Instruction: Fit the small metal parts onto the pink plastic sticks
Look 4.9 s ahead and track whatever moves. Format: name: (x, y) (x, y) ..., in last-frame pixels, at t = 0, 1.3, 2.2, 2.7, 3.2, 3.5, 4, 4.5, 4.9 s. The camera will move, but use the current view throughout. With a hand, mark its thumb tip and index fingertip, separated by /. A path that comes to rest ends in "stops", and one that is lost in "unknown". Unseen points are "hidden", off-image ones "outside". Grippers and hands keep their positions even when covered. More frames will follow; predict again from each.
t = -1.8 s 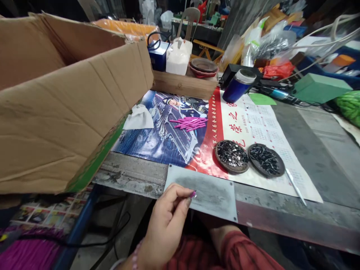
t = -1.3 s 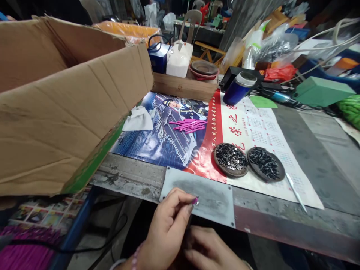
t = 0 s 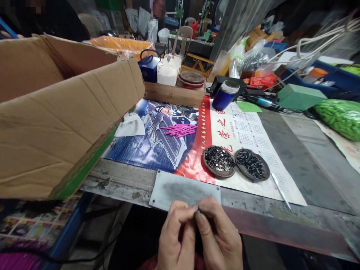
pink plastic stick: (197, 211) (204, 208) (203, 206) (208, 209) hidden hidden hidden (201, 208) (202, 211)
left hand: (189, 221)/(201, 216) (197, 215)/(206, 216) (195, 215)/(205, 211) (198, 220)/(207, 221) (202, 227)/(210, 235) (202, 226)/(210, 232) (200, 225)/(210, 226) (194, 214)/(203, 216) (196, 215)/(203, 219)
right hand: (198, 213)/(194, 222) (207, 209)/(204, 218) (204, 210)/(201, 211) (210, 211)/(204, 212) (213, 218)/(205, 226) (215, 213)/(207, 231) (210, 211)/(208, 237) (200, 213)/(195, 220) (204, 207)/(199, 216)

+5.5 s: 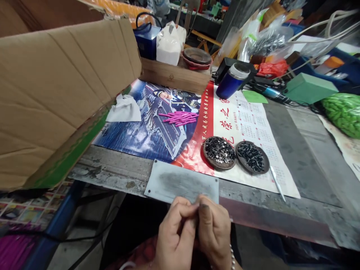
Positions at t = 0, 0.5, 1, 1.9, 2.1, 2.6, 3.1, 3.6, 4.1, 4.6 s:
pink plastic stick: (201, 209) (203, 212) (192, 200) (193, 218) (195, 217) (160, 184) (171, 189) (183, 195) (177, 207) (190, 208)
left hand: (193, 214)/(202, 216) (199, 214)/(203, 217) (185, 203)/(191, 208) (191, 222)/(194, 233) (189, 223)/(198, 223) (147, 187)/(160, 187) (171, 191)/(180, 197) (178, 199)/(181, 208) (172, 214)/(175, 226) (182, 217)/(191, 211)
right hand: (206, 203)/(201, 224) (210, 197)/(226, 184) (226, 198)/(223, 199) (199, 209)/(201, 221) (199, 208)/(201, 223) (229, 199)/(223, 202) (227, 201)/(223, 203) (222, 210)/(219, 209) (196, 214)/(192, 218) (190, 215)/(188, 225)

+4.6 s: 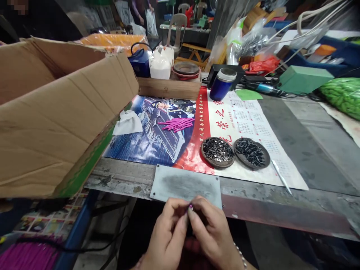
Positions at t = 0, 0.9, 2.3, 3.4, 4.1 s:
pink plastic stick: (190, 205) hidden (194, 210) (193, 203) (175, 165)
left hand: (183, 214)/(192, 208) (189, 214)/(192, 211) (188, 214)/(195, 211) (189, 205)/(194, 213) (172, 167)/(177, 167)
right hand: (191, 211)/(190, 221) (194, 205)/(193, 209) (202, 198)/(199, 212) (207, 196)/(204, 209) (228, 191)/(226, 186)

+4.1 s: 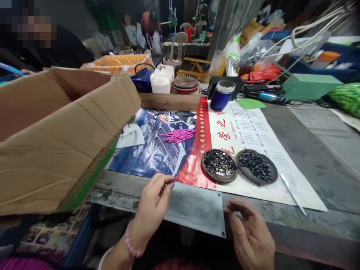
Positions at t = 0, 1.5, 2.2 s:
pink plastic stick: (174, 180) (157, 159) hidden
left hand: (171, 183)/(177, 182) (154, 163)/(154, 166) (180, 146)/(176, 142)
right hand: (230, 211)/(229, 204) (222, 209)/(218, 208) (220, 208)/(217, 209)

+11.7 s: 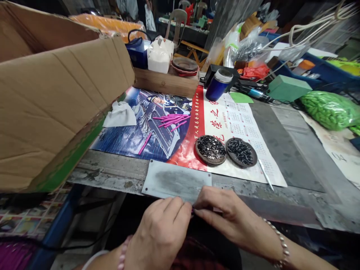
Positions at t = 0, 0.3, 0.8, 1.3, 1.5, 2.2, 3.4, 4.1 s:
pink plastic stick: (192, 212) (194, 208) (194, 206) (195, 205) (196, 205) (190, 203) (189, 194) (191, 194)
left hand: (185, 212)/(190, 216) (185, 210)/(192, 206) (192, 212)/(199, 204) (192, 214)/(202, 207) (185, 208)/(199, 205) (187, 201)/(194, 203) (189, 193)/(192, 193) (190, 198)/(194, 199)
right hand: (196, 209)/(197, 216) (199, 208)/(201, 211) (200, 203)/(208, 213) (200, 201)/(207, 211) (217, 171)/(214, 170) (214, 165)/(216, 168) (197, 194)/(195, 193) (194, 197)/(192, 195)

